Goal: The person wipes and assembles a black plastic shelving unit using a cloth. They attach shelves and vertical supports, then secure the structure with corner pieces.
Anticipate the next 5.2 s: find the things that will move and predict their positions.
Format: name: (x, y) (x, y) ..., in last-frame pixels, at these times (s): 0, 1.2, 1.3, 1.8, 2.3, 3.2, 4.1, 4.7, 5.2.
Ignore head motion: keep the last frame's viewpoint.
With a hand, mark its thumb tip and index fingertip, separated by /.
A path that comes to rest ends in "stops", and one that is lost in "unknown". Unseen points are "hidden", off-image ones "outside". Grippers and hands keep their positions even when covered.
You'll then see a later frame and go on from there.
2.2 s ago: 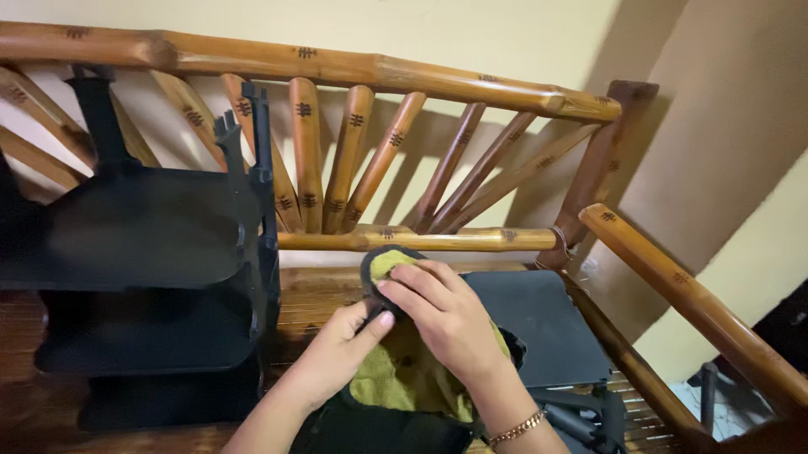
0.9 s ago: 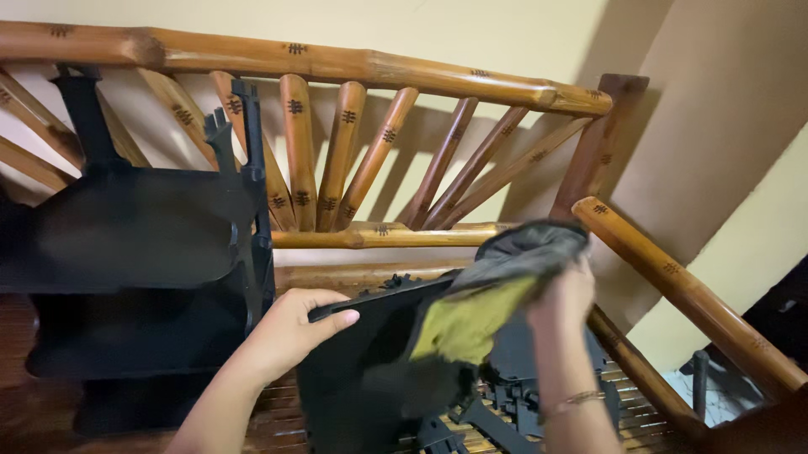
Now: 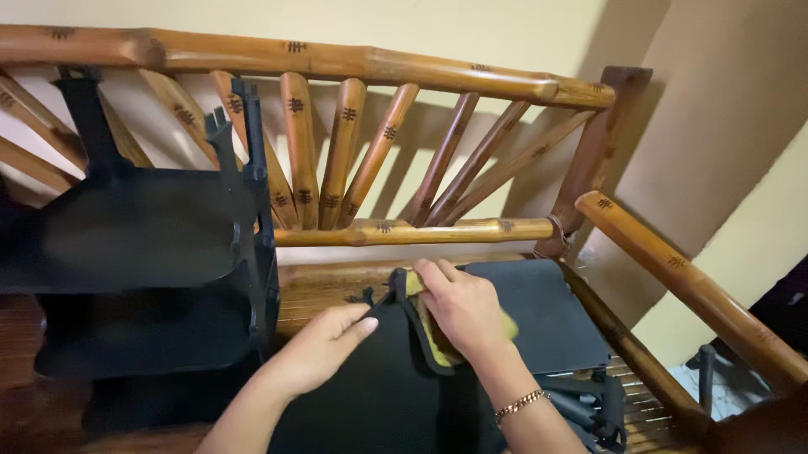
yellow-green and gray cloth: (442, 330) (489, 319) (468, 312) (472, 277) (490, 269) (572, 259) (418, 344) (370, 370) (435, 328)
cracked black plastic shelf tray: (372, 391) (378, 346) (373, 336) (370, 300) (395, 310) (313, 256) (355, 252) (387, 253) (370, 233)
left hand: (381, 324)/(371, 340) (342, 286)/(359, 286) (315, 279)/(336, 277) (277, 260)/(292, 264) (335, 290)/(346, 271) (226, 256)/(234, 239) (292, 278)/(303, 260) (344, 295)/(342, 272) (289, 273)/(300, 262)
right hand: (425, 290)/(422, 265) (446, 268)/(465, 264) (462, 270)/(477, 266) (475, 266)/(469, 268) (497, 254)/(502, 275) (614, 257)/(586, 238) (448, 289)/(432, 290) (370, 331)/(367, 329) (456, 280)/(447, 281)

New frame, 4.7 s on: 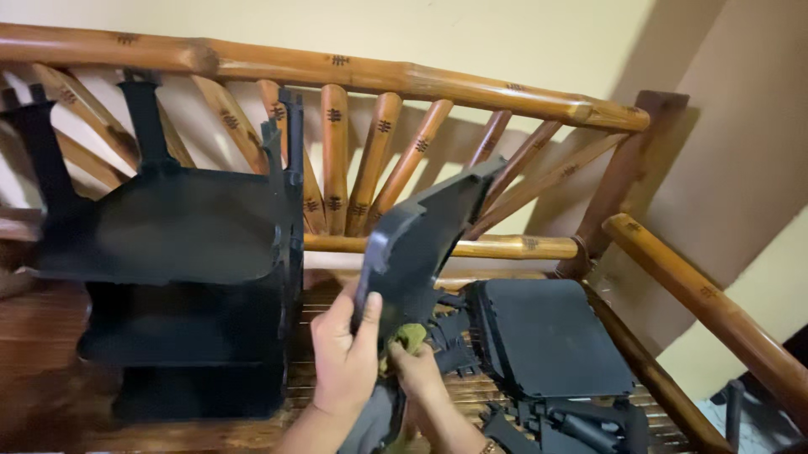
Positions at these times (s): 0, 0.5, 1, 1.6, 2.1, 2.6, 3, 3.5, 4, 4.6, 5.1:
yellow-green and gray cloth: (396, 372) (464, 334) (383, 382) (412, 392) (359, 432) (359, 432) (359, 432) hidden hidden hidden hidden
cracked black plastic shelf tray: (419, 259) (404, 239) (399, 243) (346, 222) (457, 206) (492, 236) (459, 237) (384, 234) (440, 221) (470, 206) (497, 173)
black plastic shelving unit: (174, 275) (174, 275) (174, 275) (174, 275) (174, 275) (174, 275) (174, 275) (174, 275) (197, 299) (261, 307) (295, 317)
left hand: (377, 298)/(375, 276) (328, 275)/(336, 265) (335, 289)/(343, 272) (271, 258)/(277, 245) (299, 259)/(318, 245) (315, 257)/(320, 263) (303, 264)/(314, 240) (245, 283)/(248, 256) (186, 285)/(199, 299) (331, 310)/(341, 315) (365, 327)/(376, 349)
right hand: (394, 334)/(391, 332) (481, 287)/(472, 288) (389, 355)/(384, 354) (424, 334)/(419, 327) (547, 269)/(552, 238) (511, 312)/(487, 296) (500, 324)/(475, 317) (480, 363)/(486, 243) (509, 276)/(517, 243) (539, 278)/(524, 268) (532, 278)/(548, 244)

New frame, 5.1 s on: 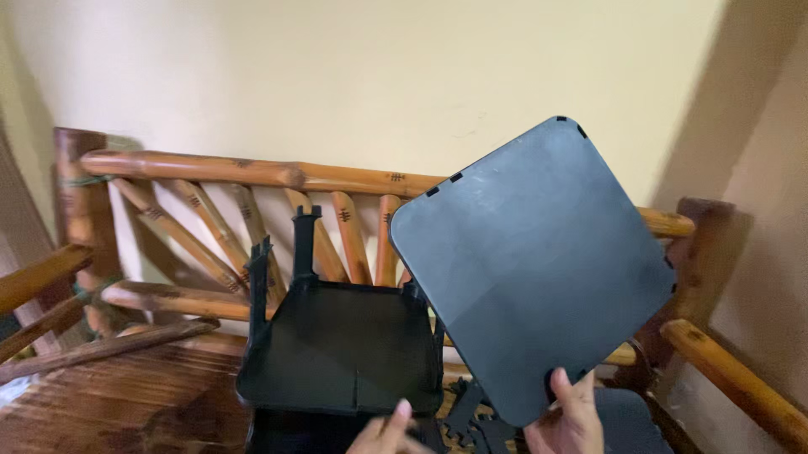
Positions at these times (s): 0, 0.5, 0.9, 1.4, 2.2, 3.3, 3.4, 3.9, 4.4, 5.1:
cracked black plastic shelf tray: (530, 265) (484, 255) (416, 160) (388, 203) (494, 181) (468, 200) (456, 206) (395, 222) (393, 215) (389, 208)
black plastic shelving unit: (343, 372) (335, 384) (335, 384) (335, 384) (356, 354) (335, 357) (341, 358) (347, 373) stops
left hand: (403, 393)/(412, 419) (257, 230)/(273, 235) (98, 102)/(244, 147) (235, 168)/(243, 149) (278, 277)/(296, 285) (299, 304)/(297, 272) (310, 312)/(314, 296) (438, 367)/(421, 351) (223, 231)/(263, 213) (355, 262)/(313, 244)
right hand: (558, 367)/(580, 336) (518, 368)/(550, 319) (516, 241)/(518, 210) (564, 206)/(570, 147) (499, 238)/(482, 197) (477, 251)/(451, 221) (473, 259)/(446, 232) (484, 260)/(450, 231) (492, 260)/(471, 231) (535, 250)/(508, 241)

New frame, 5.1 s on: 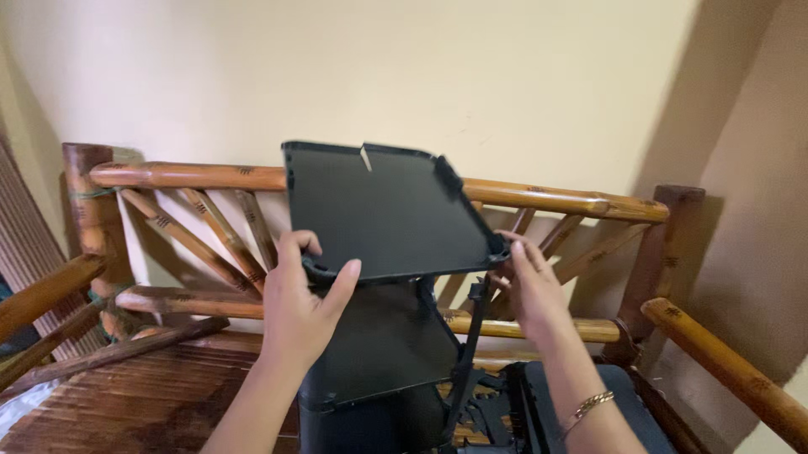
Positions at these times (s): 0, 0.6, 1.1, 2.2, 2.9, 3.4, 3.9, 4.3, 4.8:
cracked black plastic shelf tray: (381, 212) (361, 250) (359, 249) (371, 252) (364, 252) (370, 254) (367, 255) (373, 255) (382, 254)
black plastic shelving unit: (381, 366) (381, 366) (381, 366) (358, 365) (354, 364) (360, 366) (361, 370) (367, 368) (375, 369)
left hand: (355, 264)/(315, 249) (288, 261)/(272, 258) (290, 265)/(272, 255) (243, 264)/(290, 262) (243, 273)/(288, 263) (320, 313)/(292, 260) (311, 307)/(288, 250) (316, 323)/(294, 256) (328, 315)/(309, 263)
right hand: (515, 243)/(490, 236) (471, 280)/(468, 276) (465, 283)/(452, 269) (279, 316)/(289, 328) (285, 321)/(292, 333) (293, 324)/(298, 332) (292, 323)/(295, 329) (290, 325)/(296, 335) (304, 324)/(308, 337)

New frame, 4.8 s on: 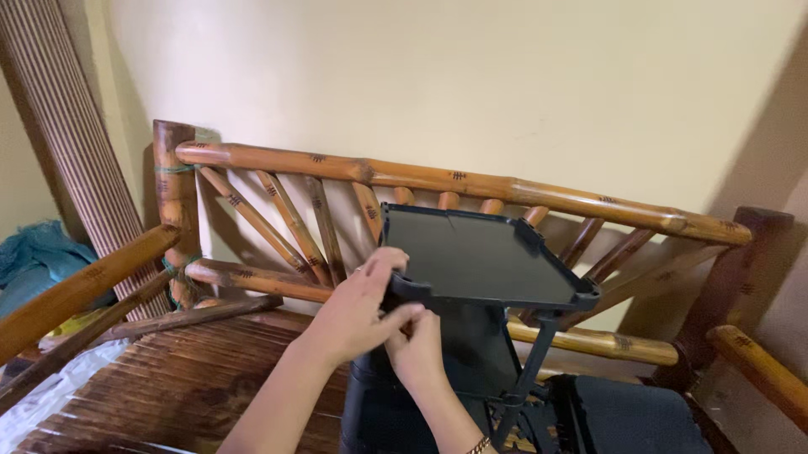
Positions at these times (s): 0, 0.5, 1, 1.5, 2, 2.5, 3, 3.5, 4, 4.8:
cracked black plastic shelf tray: (473, 259) (465, 253) (447, 251) (449, 252) (448, 251) (445, 247) (444, 251) (461, 248) (470, 254) (456, 254)
black plastic shelving unit: (452, 372) (447, 366) (436, 360) (436, 360) (436, 360) (435, 365) (428, 379) (446, 374) (440, 386) (442, 391)
left hand: (417, 314)/(399, 261) (384, 287)/(387, 261) (384, 284)/(378, 258) (362, 261)/(365, 254) (373, 262)/(372, 252) (363, 253)/(364, 242) (366, 250)/(364, 243) (401, 295)/(358, 232) (411, 295)/(387, 268) (406, 296)/(369, 248)
right hand: (381, 318)/(384, 331) (371, 311)/(373, 316) (585, 273)/(565, 261) (568, 274)/(541, 271) (565, 275)/(545, 278) (561, 277)/(541, 281) (550, 279)/(539, 279) (553, 287)/(555, 283) (384, 269)/(384, 240) (381, 279)/(379, 238)

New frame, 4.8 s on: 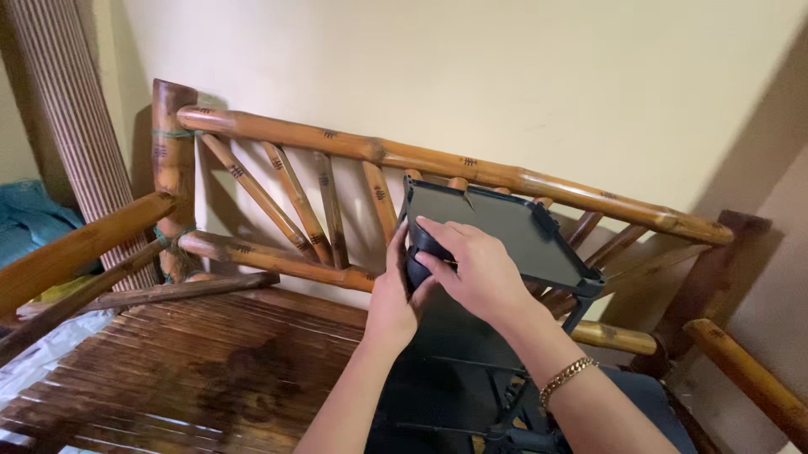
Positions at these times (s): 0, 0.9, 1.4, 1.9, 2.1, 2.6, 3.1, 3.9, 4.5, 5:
cracked black plastic shelf tray: (499, 237) (491, 230) (496, 234) (494, 234) (494, 235) (494, 232) (491, 232) (489, 221) (493, 222) (497, 223)
black plastic shelving unit: (470, 368) (459, 360) (460, 362) (458, 363) (461, 365) (456, 365) (454, 368) (456, 360) (452, 365) (448, 364)
left hand: (435, 276)/(400, 227) (441, 273)/(397, 212) (449, 276)/(398, 218) (440, 278)/(400, 218) (442, 278)/(402, 218) (443, 278)/(390, 216) (439, 283)/(395, 219) (442, 272)/(416, 250) (443, 280)/(417, 259) (446, 279)/(416, 261)
right hand: (421, 258)/(421, 217) (426, 263)/(419, 215) (444, 247)/(425, 216) (447, 253)/(425, 223) (447, 252)/(425, 222) (428, 265)/(428, 223) (430, 277)/(428, 220) (448, 231)/(427, 213) (409, 208)/(411, 192) (404, 198)/(410, 194)

